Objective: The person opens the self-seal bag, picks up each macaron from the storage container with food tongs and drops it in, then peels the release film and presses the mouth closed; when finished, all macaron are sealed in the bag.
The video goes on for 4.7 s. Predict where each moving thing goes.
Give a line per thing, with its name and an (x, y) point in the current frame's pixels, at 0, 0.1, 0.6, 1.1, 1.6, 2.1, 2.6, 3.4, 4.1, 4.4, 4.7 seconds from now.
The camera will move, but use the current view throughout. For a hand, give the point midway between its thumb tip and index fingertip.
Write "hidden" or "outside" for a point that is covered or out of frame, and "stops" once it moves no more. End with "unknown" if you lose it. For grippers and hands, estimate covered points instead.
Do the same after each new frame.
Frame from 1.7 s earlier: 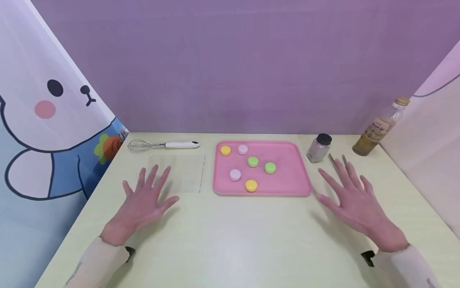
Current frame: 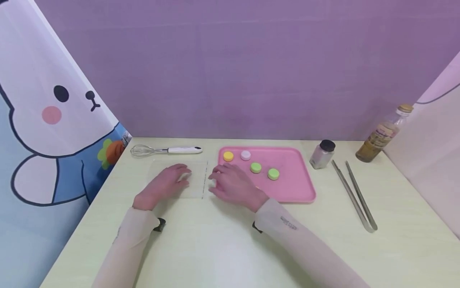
left hand: (187, 177) (187, 177) (185, 177) (184, 179) (184, 181) (183, 178) (181, 174) (178, 171) stops
right hand: (209, 184) (207, 184) (201, 182) (203, 190) (203, 189) (202, 189) (203, 190) (203, 189) (208, 176) (217, 176) (231, 183)

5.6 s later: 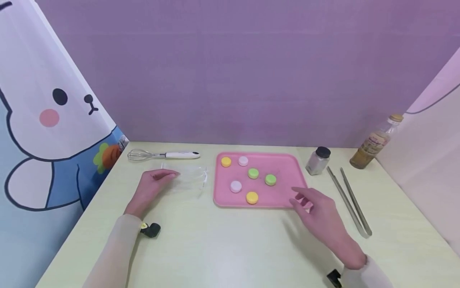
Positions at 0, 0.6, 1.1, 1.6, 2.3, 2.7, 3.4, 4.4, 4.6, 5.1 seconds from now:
metal food tongs: (351, 202) (351, 202) (351, 202) (351, 202) (351, 202) (350, 200) (349, 200) (353, 196) (351, 197) (338, 199)
right hand: (290, 196) (328, 206) (356, 216) (372, 220) (364, 217) (357, 209) (354, 204) (361, 206) (361, 207) (350, 214)

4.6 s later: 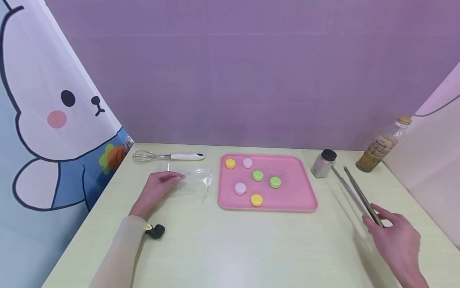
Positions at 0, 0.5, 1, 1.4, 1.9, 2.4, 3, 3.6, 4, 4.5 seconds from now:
metal food tongs: (360, 201) (347, 203) (334, 209) (324, 211) (315, 206) (306, 203) (304, 201) (303, 201) (295, 203) (268, 202)
green macaron: (275, 182) (275, 182) (275, 182) (275, 182) (275, 182) (275, 182) (275, 182) (273, 181) (260, 182) (233, 185)
right hand: (368, 211) (357, 218) (344, 221) (335, 223) (326, 216) (317, 212) (315, 213) (315, 214) (305, 215) (279, 211)

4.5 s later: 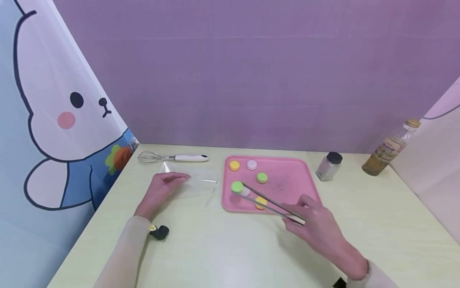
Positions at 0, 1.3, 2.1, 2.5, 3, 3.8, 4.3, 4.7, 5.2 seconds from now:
metal food tongs: (272, 206) (214, 190) (206, 189) (207, 190) (215, 190) (251, 196) (274, 201) (295, 202) (302, 201)
green macaron: (237, 187) (186, 184) (180, 185) stops
right hand: (283, 214) (222, 198) (216, 194) (216, 195) (224, 197) (264, 203) (286, 210) (307, 212) (314, 212)

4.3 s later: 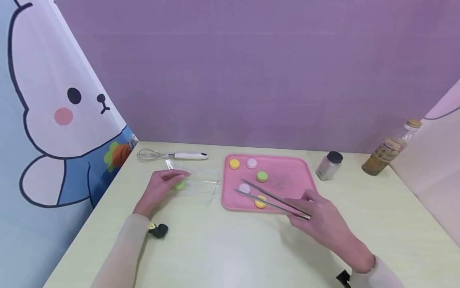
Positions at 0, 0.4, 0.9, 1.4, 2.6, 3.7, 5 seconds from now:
metal food tongs: (275, 200) (295, 202) (302, 201) (295, 196) (290, 192) (273, 197) (222, 190)
green macaron: (262, 176) (262, 176) (262, 176) (262, 176) (263, 177) (242, 181) (197, 181)
right hand: (287, 210) (307, 212) (314, 212) (304, 206) (296, 201) (283, 206) (230, 198)

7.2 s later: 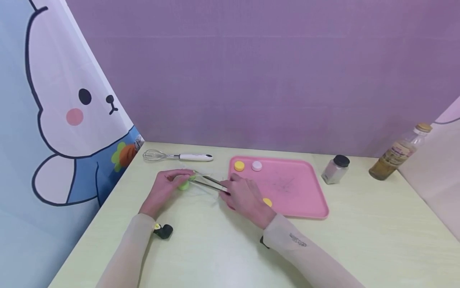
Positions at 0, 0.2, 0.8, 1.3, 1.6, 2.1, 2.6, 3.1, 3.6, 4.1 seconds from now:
metal food tongs: (211, 183) (214, 184) (234, 192) (255, 200) (269, 207) (294, 220) (305, 228) (303, 224) (300, 223) (297, 221)
right hand: (219, 188) (223, 190) (241, 202) (265, 209) (279, 216) (304, 230) (315, 238) (312, 234) (308, 232) (306, 233)

